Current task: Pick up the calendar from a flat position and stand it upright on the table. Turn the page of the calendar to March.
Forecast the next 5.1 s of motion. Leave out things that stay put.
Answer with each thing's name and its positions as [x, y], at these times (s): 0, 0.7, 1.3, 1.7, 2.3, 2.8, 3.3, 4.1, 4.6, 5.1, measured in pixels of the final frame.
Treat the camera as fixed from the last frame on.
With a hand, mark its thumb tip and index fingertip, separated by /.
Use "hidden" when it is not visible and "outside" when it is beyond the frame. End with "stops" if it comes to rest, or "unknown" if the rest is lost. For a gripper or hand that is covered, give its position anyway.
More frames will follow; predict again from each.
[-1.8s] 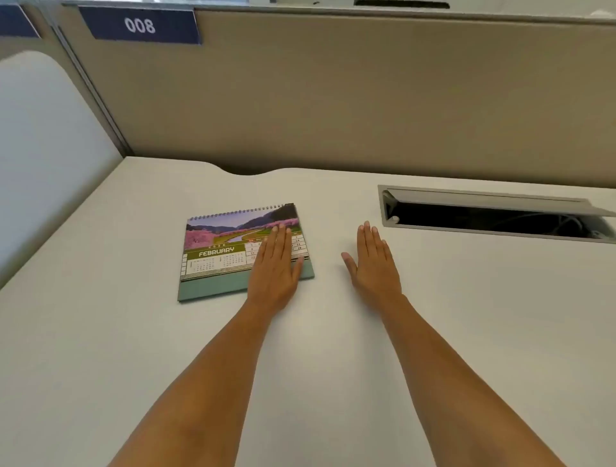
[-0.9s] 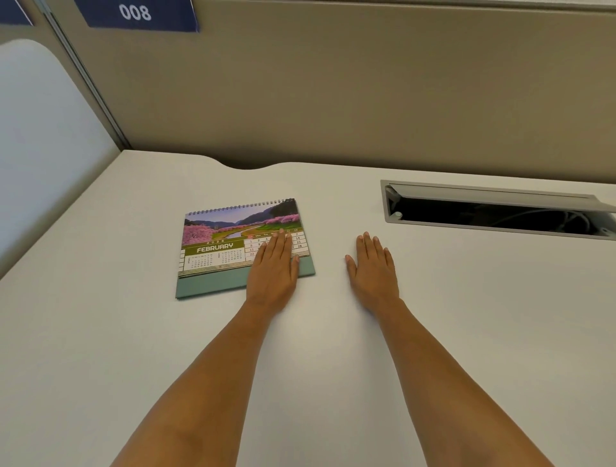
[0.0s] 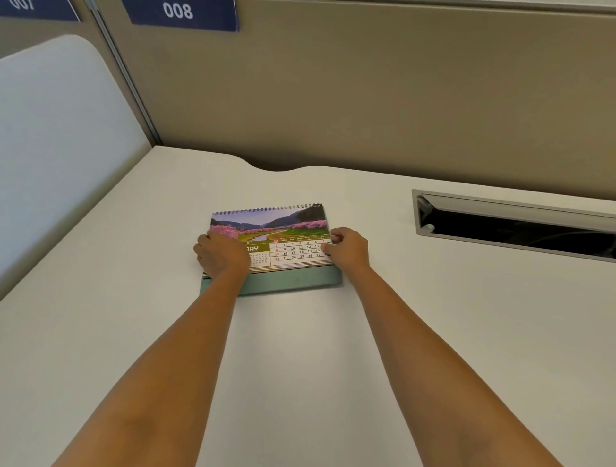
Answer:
spiral-bound desk calendar: [271, 248] [288, 226] [291, 211] [294, 218] [295, 229] [296, 231] [295, 233] [296, 233] [299, 244] [292, 244]
left hand: [227, 241]/[214, 238] [209, 190]/[216, 198] [204, 178]/[209, 169] [207, 195]/[207, 183] [208, 225]/[210, 212] [193, 204]/[193, 198] [202, 182]/[204, 177] [205, 183]/[203, 176] [193, 182]/[203, 175] [176, 185]/[204, 179]
right hand: [323, 244]/[332, 231] [350, 210]/[346, 204] [374, 183]/[338, 194] [380, 192]/[342, 199] [378, 213]/[350, 216] [379, 215]/[358, 214] [377, 231]/[381, 231] [364, 250]/[376, 248] [392, 232]/[372, 240] [340, 192]/[341, 154]

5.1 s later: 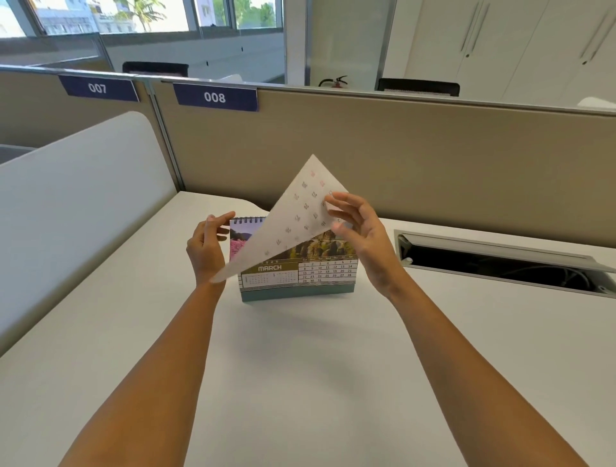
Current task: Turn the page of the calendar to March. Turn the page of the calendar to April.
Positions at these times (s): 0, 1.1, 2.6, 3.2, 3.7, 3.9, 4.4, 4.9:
left hand: [213, 218]/[232, 215] [235, 217]/[234, 219] [235, 217]/[234, 219] [234, 218]/[234, 219] [235, 219]/[234, 219] [234, 218]/[237, 219] [222, 219]/[236, 220] [229, 213]/[223, 203]
right hand: [330, 223]/[331, 198] [320, 220]/[327, 216] [357, 261]/[365, 253] [350, 268]/[362, 259] [352, 262]/[357, 266] [375, 248]/[341, 261] [335, 226]/[335, 201] [339, 221]/[335, 210]

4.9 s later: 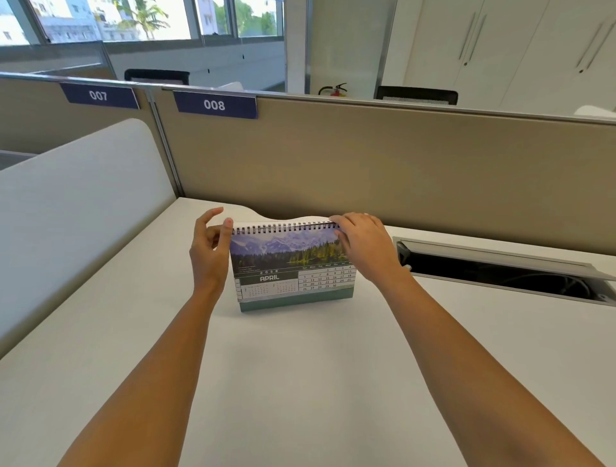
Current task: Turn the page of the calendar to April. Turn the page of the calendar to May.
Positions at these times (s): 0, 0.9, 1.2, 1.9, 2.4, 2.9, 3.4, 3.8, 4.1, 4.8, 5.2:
left hand: [226, 221]/[221, 211] [241, 230]/[236, 234] [244, 235]/[238, 235] [234, 227]/[235, 221] [234, 227]/[235, 221] [230, 225]/[236, 222] [216, 224]/[228, 221] [230, 226]/[228, 214] [233, 231]/[233, 231] stops
right hand: [337, 229]/[333, 218] [331, 235]/[340, 230] [336, 246]/[338, 226] [353, 263]/[367, 240] [350, 280]/[361, 273] [380, 260]/[344, 272] [332, 226]/[332, 200] [326, 236]/[329, 220] [324, 236]/[333, 223] [354, 265]/[365, 251] [353, 267]/[360, 256]

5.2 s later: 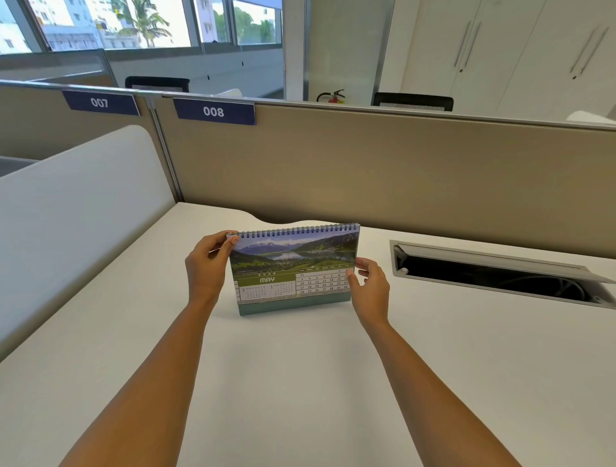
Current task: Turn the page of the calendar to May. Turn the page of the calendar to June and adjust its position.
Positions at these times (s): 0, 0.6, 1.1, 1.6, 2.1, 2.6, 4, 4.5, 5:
left hand: [230, 238]/[229, 231] [230, 238]/[229, 232] [230, 238]/[229, 231] [208, 230]/[234, 233] [219, 234]/[231, 235] [229, 234]/[229, 231] [233, 243]/[227, 235] stops
right hand: [350, 270]/[357, 259] [352, 265]/[358, 266] [357, 271]/[363, 272] [383, 247]/[348, 259] [316, 235]/[315, 214] [320, 240]/[321, 225] [347, 247]/[353, 232] [351, 249]/[356, 240] [357, 260]/[356, 249]

